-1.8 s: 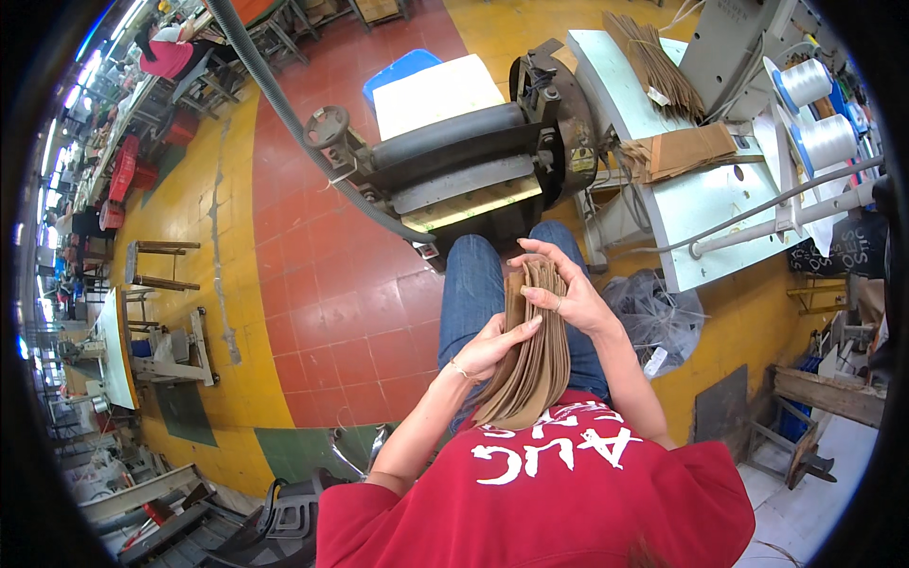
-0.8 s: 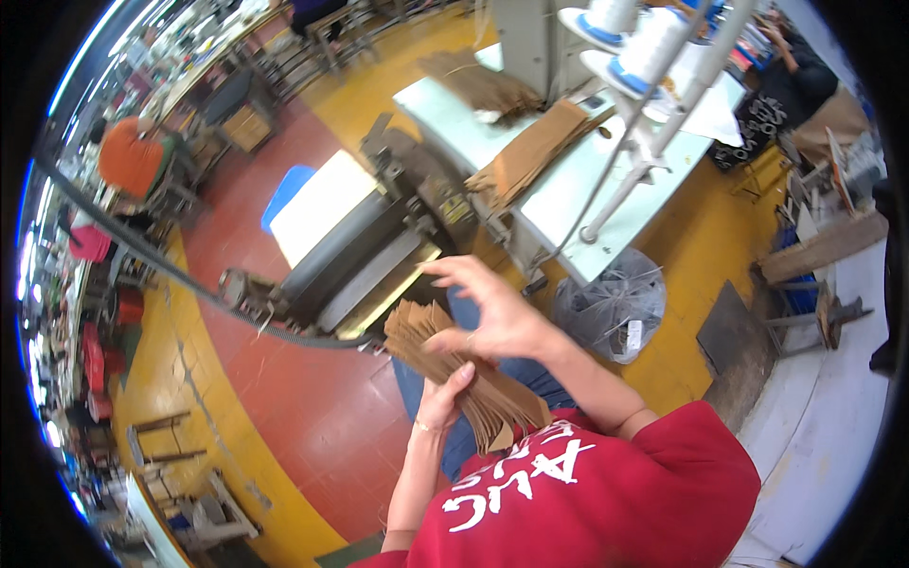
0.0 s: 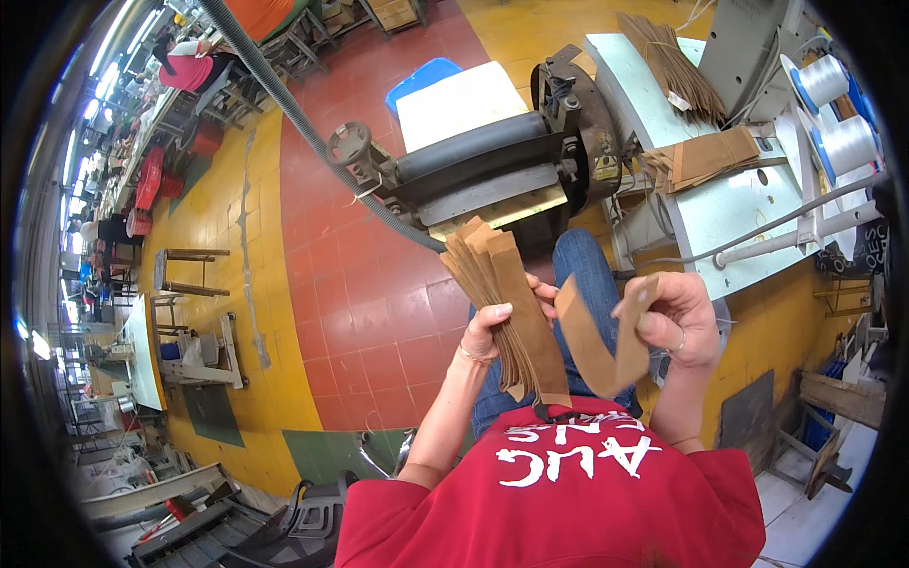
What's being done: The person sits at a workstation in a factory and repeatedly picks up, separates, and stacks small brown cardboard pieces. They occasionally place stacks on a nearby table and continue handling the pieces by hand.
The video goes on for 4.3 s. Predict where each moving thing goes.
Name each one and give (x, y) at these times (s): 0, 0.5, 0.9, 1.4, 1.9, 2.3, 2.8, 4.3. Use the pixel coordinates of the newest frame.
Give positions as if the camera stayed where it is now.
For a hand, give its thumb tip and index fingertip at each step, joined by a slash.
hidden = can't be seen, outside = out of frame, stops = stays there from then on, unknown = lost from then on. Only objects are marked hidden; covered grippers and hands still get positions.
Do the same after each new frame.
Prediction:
stack of brown cardboard strips: (506, 312) (520, 315) (529, 322) (551, 293) (581, 278) (590, 311) (538, 322) (562, 333)
single brown cardboard strip: (611, 372) (556, 323) (560, 331) hidden hidden hidden hidden hidden
left hand: (503, 312)/(533, 282) (517, 316)/(537, 281) (535, 315)/(561, 279) (580, 304)/(564, 265) (598, 297)/(573, 265) (568, 331)/(563, 270) (549, 314)/(562, 290) (568, 349)/(584, 320)
right hand: (646, 326)/(625, 307) (554, 270)/(551, 263) (550, 286)/(551, 277) (586, 276)/(590, 267) (610, 287)/(603, 258) (597, 295)/(593, 255) (553, 281)/(549, 258) (534, 309)/(533, 242)

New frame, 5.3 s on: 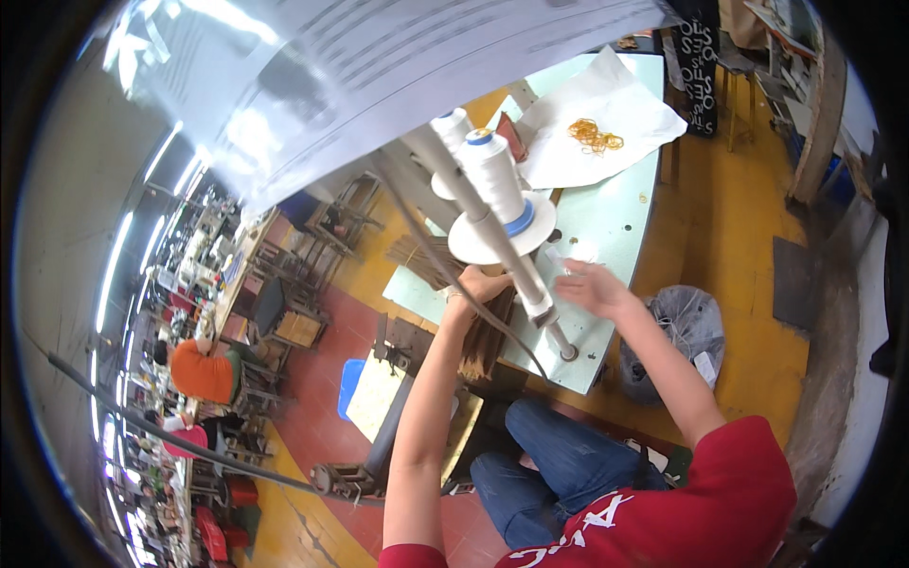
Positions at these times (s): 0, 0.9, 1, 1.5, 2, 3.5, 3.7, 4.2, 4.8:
stack of brown cardboard strips: (487, 324) (486, 342) (495, 344) (495, 342) (438, 429) (465, 513) (478, 503) (528, 526) (547, 495)
flat bundle of brown cardboard strips: hidden hidden hidden hidden (460, 426) (481, 499) (494, 487) (551, 525) hidden
left hand: (517, 273)/(496, 261) (491, 314)/(487, 289) (494, 316)/(491, 291) (503, 317)/(485, 280) (416, 453)/(427, 425) (431, 542)/(469, 474) (438, 530)/(472, 477) (476, 529)/(510, 491) (527, 518)/(554, 484)
right hand: (567, 259)/(561, 263) (482, 324)/(482, 292) (484, 322)/(485, 286) (498, 299)/(478, 275) (491, 290)/(490, 277) (557, 230)/(552, 224) (680, 268)/(678, 255) (533, 470)/(519, 467) (491, 431)/(485, 475)

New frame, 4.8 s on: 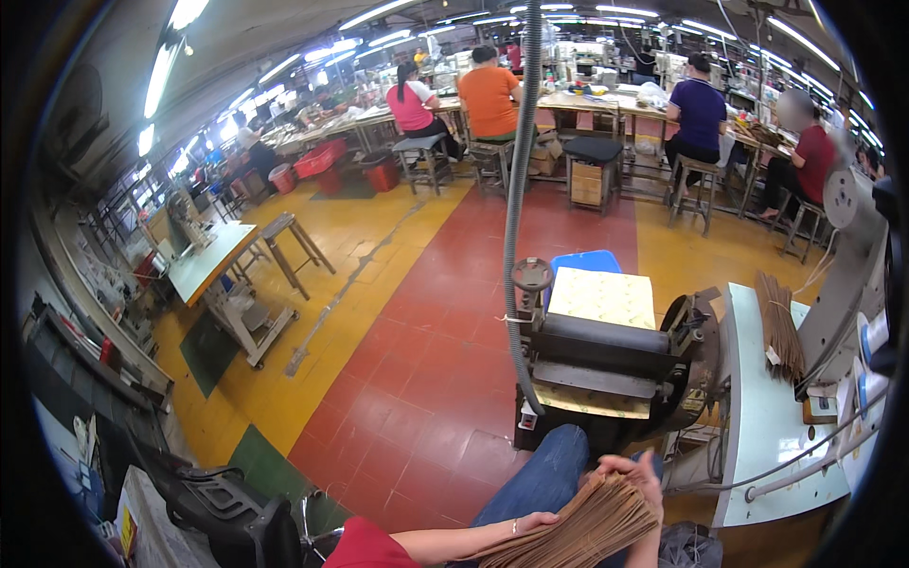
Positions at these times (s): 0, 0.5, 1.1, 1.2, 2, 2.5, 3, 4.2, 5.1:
stack of brown cardboard strips: (585, 527) (574, 517) (561, 505) (560, 503) (566, 524) (571, 542) (552, 516) (525, 510) (524, 484)
rubber band: hidden hidden hidden hidden (676, 462) (610, 491) (580, 520) (530, 498) (527, 473)
right hand: (654, 449)/(607, 461) (651, 459)/(615, 463) (614, 502)/(621, 474) (612, 497)/(620, 471) (659, 470)/(696, 435) (617, 533)/(560, 461) (618, 531)/(618, 527) (695, 486)/(710, 475) (757, 325)/(796, 297)

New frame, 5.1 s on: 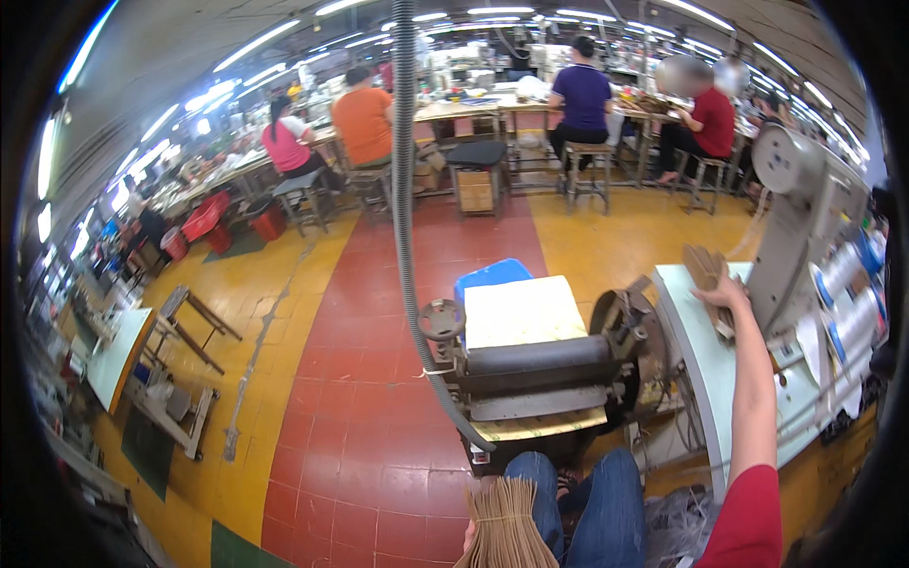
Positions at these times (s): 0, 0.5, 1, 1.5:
stack of brown cardboard strips: (504, 528) (483, 557) (433, 556) (417, 486)
brown strip bundle with white tag: (713, 288) (711, 287) (726, 304) (722, 323)
rubber band: (503, 517) (477, 538) (420, 550) (406, 474)
left hand: (447, 500)/(488, 488) (431, 519)/(477, 497) (403, 497)/(461, 478) (350, 449)/(428, 428)
right hand: (694, 297)/(728, 258) (701, 295)/(722, 266) (719, 312)/(728, 281) (699, 322)/(741, 292)

